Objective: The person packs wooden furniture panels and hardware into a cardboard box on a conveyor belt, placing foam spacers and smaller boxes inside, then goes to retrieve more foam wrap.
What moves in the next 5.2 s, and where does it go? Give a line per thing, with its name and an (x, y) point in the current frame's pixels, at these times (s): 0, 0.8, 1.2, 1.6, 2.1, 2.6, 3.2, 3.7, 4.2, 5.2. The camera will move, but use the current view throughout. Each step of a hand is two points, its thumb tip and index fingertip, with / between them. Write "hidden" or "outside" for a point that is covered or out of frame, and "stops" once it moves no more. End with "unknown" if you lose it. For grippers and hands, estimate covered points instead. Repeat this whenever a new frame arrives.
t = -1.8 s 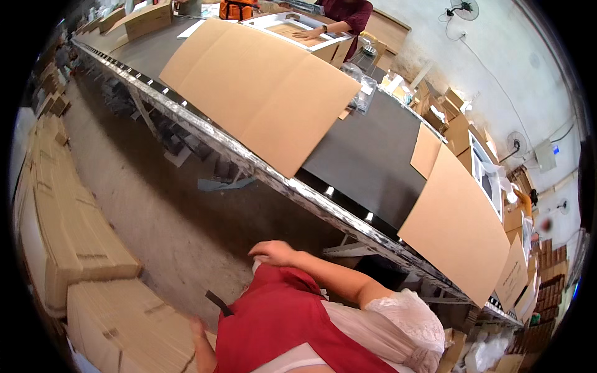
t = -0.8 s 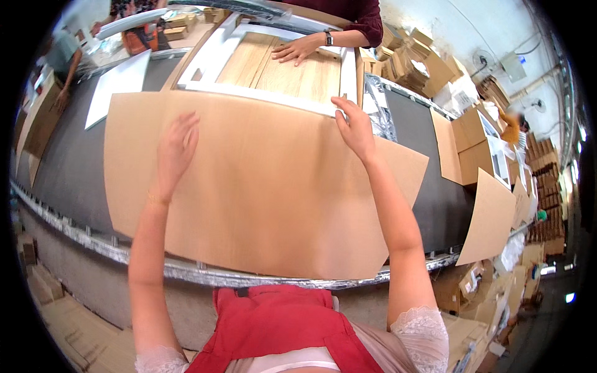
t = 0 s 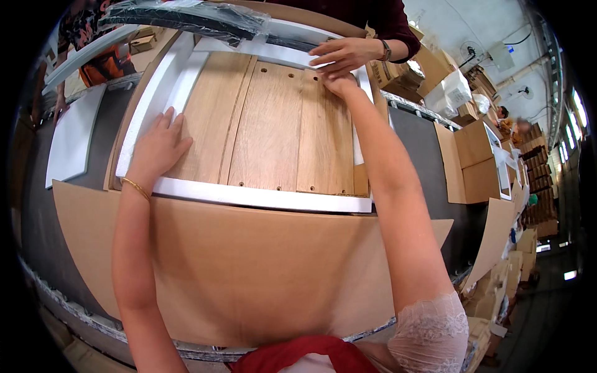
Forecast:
short white foam strip: (184, 89) (184, 89) (184, 89) (184, 89) (184, 89) (184, 89) (184, 89) (184, 89) (184, 89) (161, 91)
left hand: (187, 141)/(178, 116) (259, 226)/(248, 193) (266, 229)/(244, 195) (261, 217)/(252, 189) (249, 197)/(249, 181) (243, 199)/(245, 183) (237, 196)/(245, 181) (139, 164)/(144, 142) (161, 124)/(162, 109) (162, 117)/(163, 96)
right hand: (316, 73)/(320, 62) (304, 94)/(314, 70) (303, 80)/(320, 69) (299, 89)/(314, 72) (304, 73)/(306, 69) (312, 67)/(307, 67) (308, 66)/(304, 66) (310, 71)/(309, 69) stops

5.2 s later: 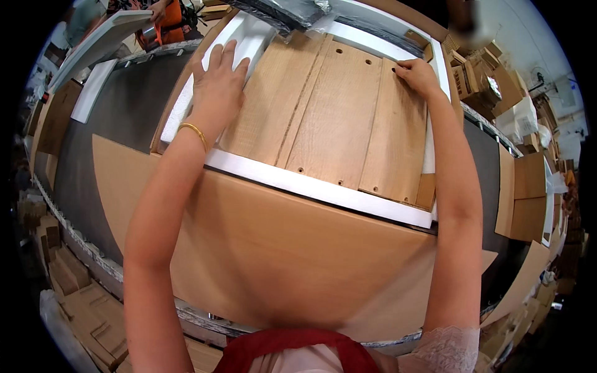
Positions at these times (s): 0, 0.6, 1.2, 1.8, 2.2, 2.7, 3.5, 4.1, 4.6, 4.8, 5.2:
short white foam strip: (243, 63) (242, 70) (242, 68) (175, 50) (162, 61) (190, 53) (167, 42) (161, 48) (205, 12) outside (274, 6)
long white foam strip: (359, 39) (359, 39) (359, 39) (359, 39) (359, 39) (359, 39) (359, 39) (359, 39) (314, 28) (311, 26) (316, 3)
grooved wooden panel: (272, 98) (272, 98) (272, 98) (272, 98) (272, 98) (257, 93) (233, 53) (221, 78) (218, 84) stops
left hand: (237, 90)/(240, 68) (236, 89)/(220, 80) (231, 89)/(214, 79) (164, 50)/(176, 55) (154, 46)/(174, 46) (181, 40)/(198, 46) (168, 42)/(189, 37) (155, 49)/(171, 47) (199, 3)/outside outside outside
right hand: (397, 69)/(398, 66) (394, 68)/(395, 67) (391, 66)/(393, 64) (305, 47)/(328, 38) (313, 40)/(332, 36) (300, 23)/(320, 22) (286, 19)/(305, 9) (282, 46)/(301, 29) (327, 39)/(317, 13) (321, 37)/(311, 15) (318, 14)/outside

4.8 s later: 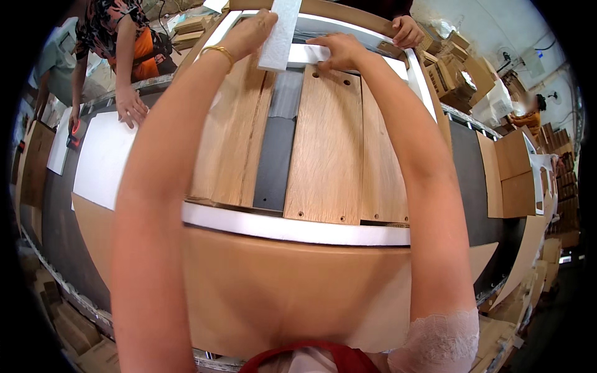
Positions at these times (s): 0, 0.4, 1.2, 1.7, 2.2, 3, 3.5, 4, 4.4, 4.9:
short white foam strip: (283, 26) (272, 33) (202, 61) (200, 76) (191, 65) (152, 67) (135, 81) (120, 96) (140, 84) (167, 69)
long white foam strip: (312, 54) (317, 29) (320, 37) stops
wooden panel with drilled holes: (325, 145) (325, 145) (314, 139) (281, 130) (282, 140) (143, 146) stops
wooden panel with drilled holes: (382, 163) (382, 163) (382, 163) (382, 163) (382, 163) (328, 150) (315, 170) (276, 168) (264, 144) (218, 149)
left hand: (268, 20)/(268, 22) (263, 21)/(263, 24) (194, 42)/(207, 43) (200, 44)/(205, 41) (188, 42)/(196, 47) (162, 45)/(181, 44) unknown
right hand: (324, 66)/(310, 42) (319, 41)/(321, 20) (315, 70)/(332, 68) (298, 41)/(323, 53) (299, 63)/(312, 63) (324, 57)/(345, 59) (293, 66)/(318, 58) (303, 176)/(339, 137) (293, 211)/(316, 205) (281, 196)/(312, 186)

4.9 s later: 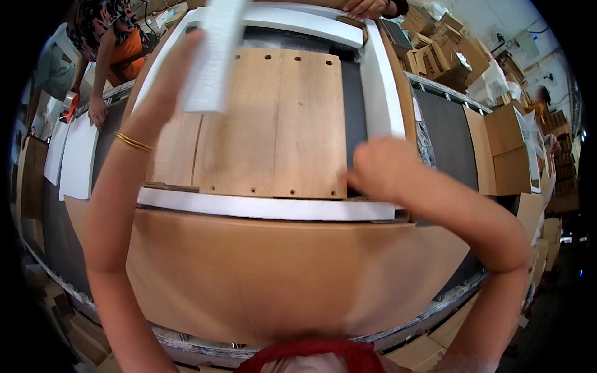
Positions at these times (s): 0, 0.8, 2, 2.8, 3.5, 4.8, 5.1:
short white foam strip: (215, 51) (347, 132) (348, 124) (329, 125) (327, 130) (323, 120) (323, 120)
long white foam strip: (285, 20) (285, 20) (251, 14) (225, 1) (522, 112) (242, 14) (223, 35)
left hand: (192, 37)/(204, 39) (340, 143)/(329, 129) (337, 171)/(336, 161) (303, 53)/(302, 50) (329, 79)/(320, 53) (206, 49)/(207, 47) (200, 54)/(199, 51)
right hand: (346, 168)/(366, 158) (333, 116)/(351, 116) (302, 34)/(303, 21) (339, 11)/outside (511, 191)/(516, 180) (376, 60)/(367, 39) (304, 36)/(297, 28)

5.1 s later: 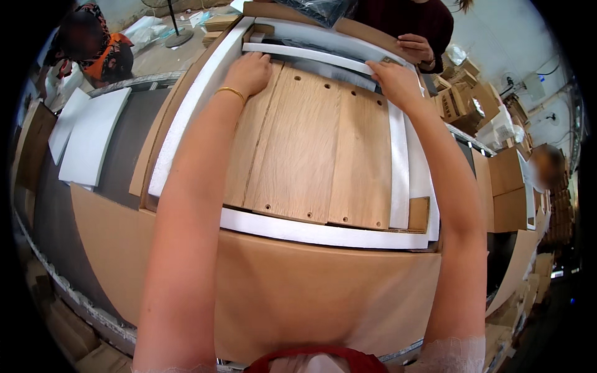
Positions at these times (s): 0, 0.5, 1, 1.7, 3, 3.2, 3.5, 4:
long white foam strip: (312, 55) (332, 59) (333, 60) (329, 62) (350, 75) (330, 69) (342, 75) (346, 72)
left hand: (268, 65)/(264, 60) (263, 55)/(261, 45) (275, 47)/(282, 33) (271, 44)/(271, 39) (268, 50)/(263, 47) (262, 56)/(256, 51) (281, 58)/(278, 54) (328, 87)/(317, 75)
right hand: (377, 77)/(371, 67) (371, 74)/(366, 67) (362, 81)/(350, 64) (348, 64)/(348, 55) (293, 55)/(288, 49) (370, 78)/(364, 77) (373, 88)/(363, 83) (364, 96)/(352, 87)

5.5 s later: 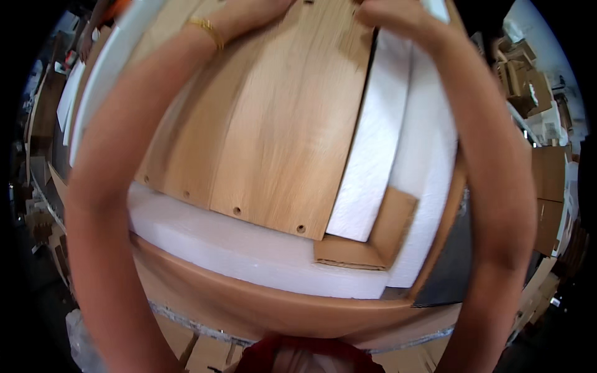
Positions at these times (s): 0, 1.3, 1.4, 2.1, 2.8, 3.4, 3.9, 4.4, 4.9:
open cardboard box: (252, 294) (252, 294) (252, 294) (305, 281) (258, 274) (211, 201) (257, 230) (222, 292) (158, 249)
left hand: outside (250, 7)/outside (231, 16)/outside (223, 303)/(207, 291) (213, 330)/(205, 314) (211, 319)/(203, 306) (208, 320)/(218, 306) (171, 353)/(178, 340) (214, 326)/(220, 321)
right hand: (362, 21)/(356, 11) outside outside (432, 296)/(446, 277) (414, 313)/(418, 300) (445, 174)/(442, 168) (381, 186)/(380, 172) (348, 195)/(350, 183) (283, 308)/(293, 297)

